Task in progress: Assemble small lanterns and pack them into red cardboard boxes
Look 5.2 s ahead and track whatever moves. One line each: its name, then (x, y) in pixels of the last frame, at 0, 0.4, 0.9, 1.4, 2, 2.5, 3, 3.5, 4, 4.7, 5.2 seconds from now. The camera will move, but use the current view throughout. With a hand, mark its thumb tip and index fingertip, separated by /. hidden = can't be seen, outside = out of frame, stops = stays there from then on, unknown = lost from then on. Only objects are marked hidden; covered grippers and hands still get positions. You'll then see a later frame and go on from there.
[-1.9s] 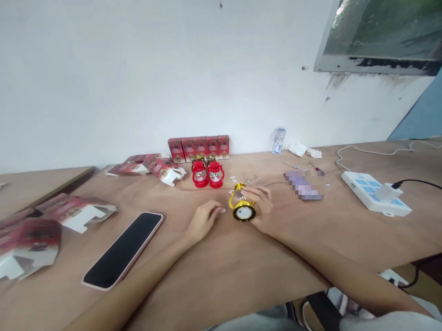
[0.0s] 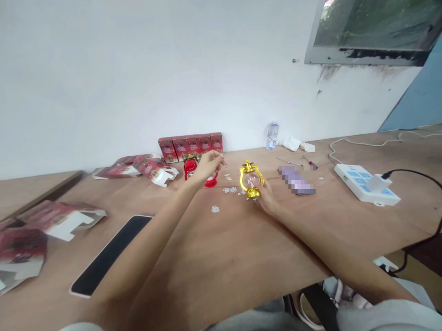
gold mini lantern: (251, 181) (228, 200) (227, 200) (226, 202) (230, 202) (229, 202) (231, 204) (225, 214) (225, 217) (215, 213) (216, 208)
thin wire hanging ring: (224, 164) (209, 172) (206, 178) (214, 179) (212, 176) (213, 177) (214, 179) (218, 193) (218, 198) hidden hidden
left hand: (221, 159)/(222, 160) (206, 169)/(206, 172) (198, 181)/(203, 188) (216, 175)/(212, 186) (212, 176)/(212, 183) (213, 178)/(210, 184) (216, 181)/(212, 186) (221, 190)/(218, 199) (223, 198)/(217, 207) (218, 189)/(216, 194) (243, 262)/(240, 241)
right hand: (252, 179)/(250, 176) (239, 195)/(233, 193) (238, 196)/(233, 195) (240, 197)/(233, 197) (243, 197)/(235, 198) (243, 198)/(237, 199) (248, 201)/(236, 199) (246, 215)/(229, 206) (245, 219)/(229, 211) (229, 220)/(226, 201) (229, 214)/(231, 195)

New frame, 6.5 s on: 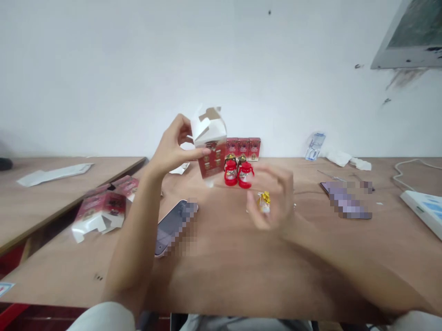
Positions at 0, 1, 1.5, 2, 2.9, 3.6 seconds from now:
red cardboard box: (210, 145) (243, 164) (246, 165) (245, 157) (237, 156) (236, 167)
left hand: (211, 153)/(196, 136) (249, 184)/(257, 143) (244, 184)/(251, 160) (246, 169)/(249, 150) (245, 161)/(240, 145) (248, 177)/(245, 160)
right hand: (251, 197)/(245, 184) (267, 161)/(250, 155) (261, 169)/(254, 151) (255, 159)/(254, 145) (270, 142)/(255, 135) (250, 165)/(256, 165)

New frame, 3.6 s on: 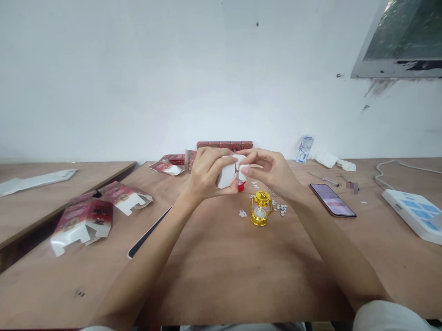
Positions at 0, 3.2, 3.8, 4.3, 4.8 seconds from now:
gold mini lantern: (260, 209) (260, 209) (260, 209) (260, 209) (257, 165)
red cardboard box: (227, 171) (214, 155) (221, 158) (228, 161) (233, 179)
left hand: (239, 180)/(235, 164) (219, 158)/(194, 140) (225, 160)/(199, 142) (232, 166)/(208, 147) (239, 183)/(229, 165)

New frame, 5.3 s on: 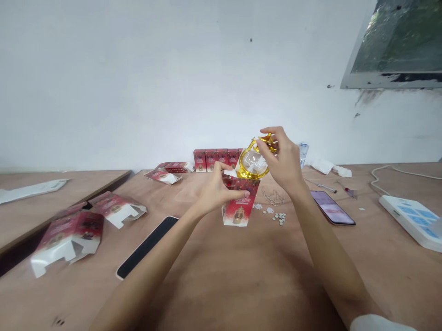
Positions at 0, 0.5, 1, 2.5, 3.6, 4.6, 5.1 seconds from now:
gold mini lantern: (256, 160) (247, 164) (245, 173) hidden hidden hidden hidden
red cardboard box: (239, 200) (239, 198) (240, 191) (252, 177) hidden (256, 160) (256, 160)
left hand: (249, 193)/(231, 172) (250, 187)/(231, 171) (248, 187)/(238, 154) (248, 183)/(231, 163) (239, 237)/(241, 217) (231, 225)/(239, 224) (222, 230)/(240, 217)
right hand: (260, 143)/(259, 136) (247, 155)/(245, 155) (253, 160)/(244, 167) (252, 181)/(241, 154) unknown

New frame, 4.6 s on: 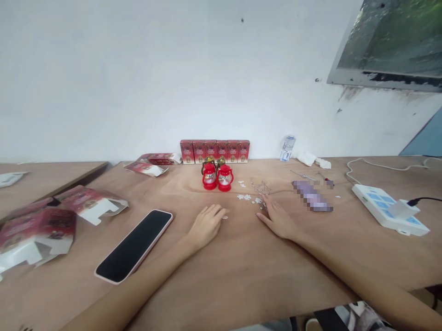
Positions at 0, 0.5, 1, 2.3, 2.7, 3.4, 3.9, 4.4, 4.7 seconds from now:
red mini lantern: (210, 177) (210, 177) (210, 175) (228, 219) (229, 223) stops
small button battery: hidden hidden hidden hidden (243, 217) (237, 226) hidden hidden hidden
left hand: (219, 217)/(227, 216) (210, 223)/(228, 209) (210, 192)/(228, 190) (233, 229)/(227, 210) (229, 231)/(227, 207) (236, 234)/(228, 221) (234, 233)/(225, 221) (230, 231)/(227, 215) (230, 231)/(228, 215)
right hand: (258, 214)/(261, 196) (253, 210)/(254, 193) (234, 234)/(222, 223) (253, 203)/(251, 204) (247, 217)/(246, 220) (243, 225)/(240, 226) (249, 216)/(246, 215) (261, 204)/(260, 203) (262, 204)/(262, 206)

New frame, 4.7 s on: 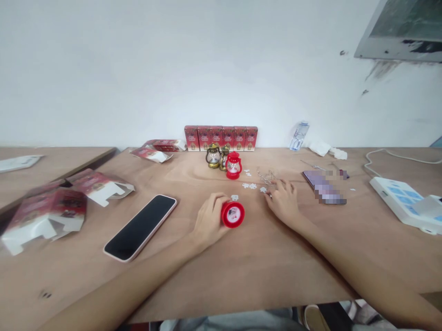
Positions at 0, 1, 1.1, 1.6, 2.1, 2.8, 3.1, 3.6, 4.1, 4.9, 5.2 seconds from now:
red mini lantern: (232, 213) (236, 218) (236, 218) (235, 215) (235, 215) (238, 219) (238, 219) (237, 218) (237, 219) stops
left hand: (233, 218)/(231, 202) (240, 222)/(237, 207) (239, 221)/(236, 207) (235, 218)/(234, 203) (236, 219)/(234, 204) (242, 222)/(237, 207) stops
right hand: (268, 193)/(267, 195) (248, 216)/(246, 222) (248, 216)/(245, 221) (271, 196)/(265, 196) (265, 196)/(264, 199) (249, 216)/(248, 220) (248, 218)/(244, 219) (248, 217)/(244, 217) (246, 218)/(252, 223) (245, 220)/(254, 224) (243, 220)/(252, 223)

